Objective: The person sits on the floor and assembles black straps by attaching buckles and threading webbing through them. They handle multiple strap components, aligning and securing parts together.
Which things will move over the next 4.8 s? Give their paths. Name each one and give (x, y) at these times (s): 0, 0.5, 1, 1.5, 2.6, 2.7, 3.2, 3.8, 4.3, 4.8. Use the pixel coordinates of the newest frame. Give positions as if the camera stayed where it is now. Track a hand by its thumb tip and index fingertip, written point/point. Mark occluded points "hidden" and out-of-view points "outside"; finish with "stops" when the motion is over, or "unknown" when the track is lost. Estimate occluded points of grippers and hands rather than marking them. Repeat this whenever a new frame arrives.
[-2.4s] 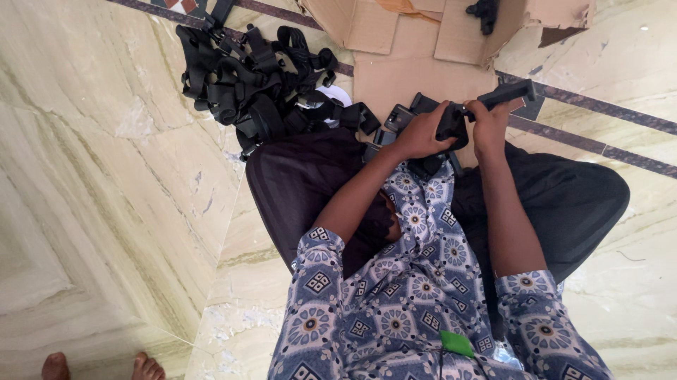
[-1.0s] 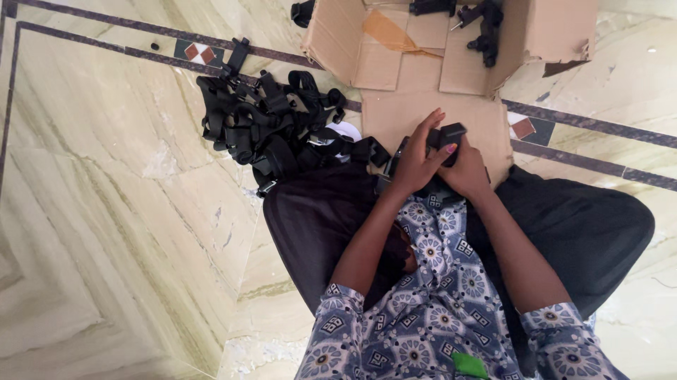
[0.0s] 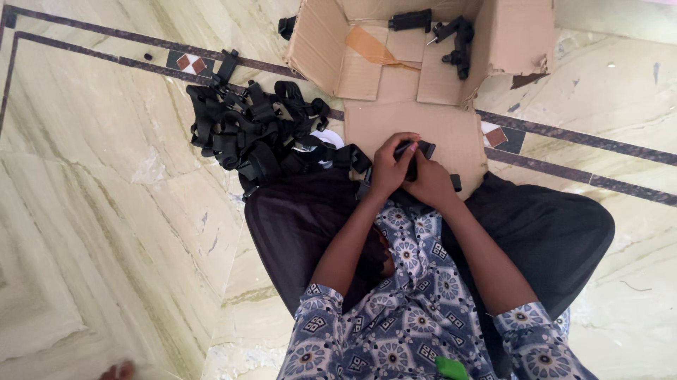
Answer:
black head strap with phone clamp mount: (415, 161) (412, 162) (410, 164) (405, 162) (404, 151) (406, 154) (416, 143) (425, 141) stops
left hand: (413, 144)/(415, 137) (404, 139)/(403, 130) (402, 139)/(404, 125) (390, 135)/(400, 123) (357, 109)/(368, 98) (359, 110)/(370, 101) (377, 107)/(375, 84) (393, 112)/(390, 89) (396, 111)/(389, 88) (390, 111)/(386, 94)
right hand: (400, 180)/(415, 155) (406, 182)/(419, 159) (409, 178)/(425, 166) (403, 175)/(417, 152) (416, 170)/(411, 145) (420, 167)/(414, 143) (436, 147)/(425, 128) (436, 141)/(440, 117) (437, 143)/(437, 123) (447, 136)/(439, 122)

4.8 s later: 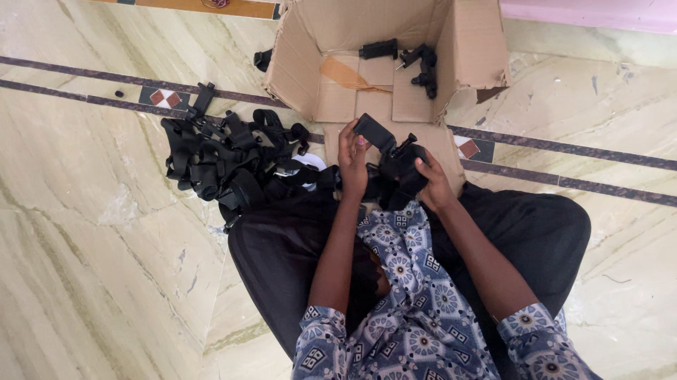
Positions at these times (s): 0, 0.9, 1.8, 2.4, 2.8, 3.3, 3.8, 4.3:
black head strap with phone clamp mount: (397, 164) (402, 172) (388, 171) (385, 174) (382, 174) (388, 174) (398, 175) (397, 174)
left hand: (361, 138)/(355, 122) (388, 152)/(358, 116) (386, 148)/(362, 125) (361, 138)/(368, 131) (357, 136)/(368, 129) (359, 137)/(369, 127) (370, 143)/(374, 134) (365, 140)/(378, 142)
right hand: (418, 159)/(409, 146) (447, 154)/(406, 160) (403, 174)/(396, 162) (391, 183)/(396, 165) (389, 187)/(391, 157) (399, 179)/(396, 159) (427, 156)/(409, 161) (423, 159)/(404, 161)

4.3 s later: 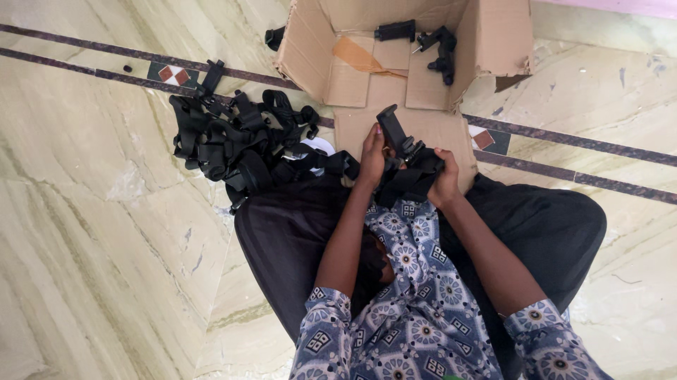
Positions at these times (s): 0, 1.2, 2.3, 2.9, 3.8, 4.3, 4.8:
black head strap with phone clamp mount: (409, 165) (410, 168) (406, 162) (396, 164) (429, 149) (423, 140) (401, 148)
left hand: (378, 128)/(391, 130) (370, 131)/(385, 143) (373, 127)/(372, 137) (358, 125)/(367, 143) (406, 149)/(405, 169) (389, 139)/(385, 154) (370, 127)/(375, 138)
right hand: (438, 149)/(417, 152) (437, 147)/(415, 155) (422, 154)/(415, 153) (405, 174)/(402, 161) (476, 134)/(461, 129) (463, 138)/(468, 137) (415, 157)/(416, 155)

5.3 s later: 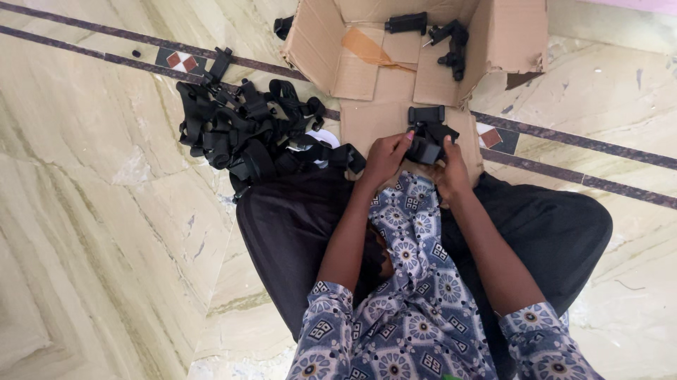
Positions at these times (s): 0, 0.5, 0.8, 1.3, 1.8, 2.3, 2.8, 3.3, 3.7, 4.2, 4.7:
black head strap with phone clamp mount: (427, 138) (443, 134) (407, 164) (415, 153) (419, 149) stops
left hand: (411, 135)/(409, 142) (406, 142)/(400, 153) (391, 125)/(391, 140) (406, 129)/(401, 145) (410, 130)/(414, 127) (399, 122)/(401, 135) (409, 129)/(409, 130) (412, 132)/(409, 130) stops
right hand: (450, 139)/(442, 140) (504, 138)/(483, 127) (452, 141)/(435, 150) (402, 167)/(413, 144) (410, 158)/(414, 146) stops

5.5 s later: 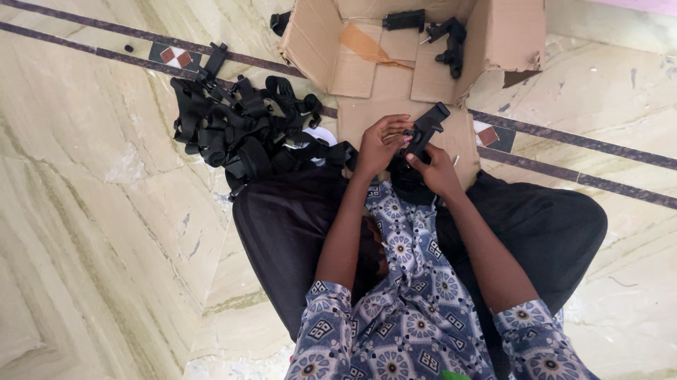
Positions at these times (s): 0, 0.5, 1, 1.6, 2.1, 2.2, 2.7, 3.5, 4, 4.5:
left hand: (407, 138)/(406, 117) (407, 140)/(411, 123) (407, 141)/(412, 131) (409, 138)/(407, 117) (409, 138)/(407, 120) (408, 137)/(407, 119) (407, 139)/(404, 112) (409, 131)/(407, 130) (401, 125)/(396, 143) (403, 130)/(400, 131)

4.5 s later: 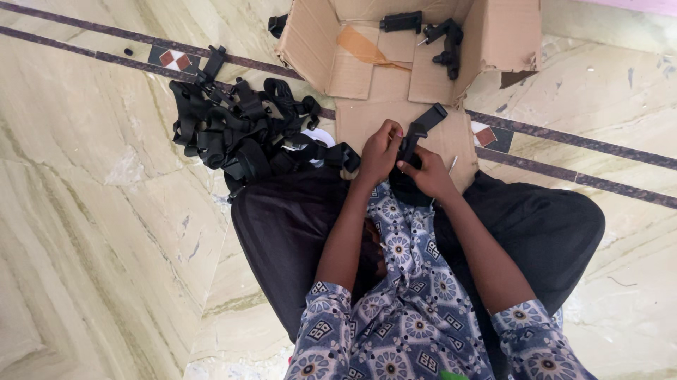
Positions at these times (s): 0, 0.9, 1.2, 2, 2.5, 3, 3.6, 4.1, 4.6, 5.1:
left hand: (401, 131)/(398, 132) (402, 129)/(396, 131) (403, 129)/(396, 131) (409, 143)/(395, 127) (405, 140)/(402, 133) stops

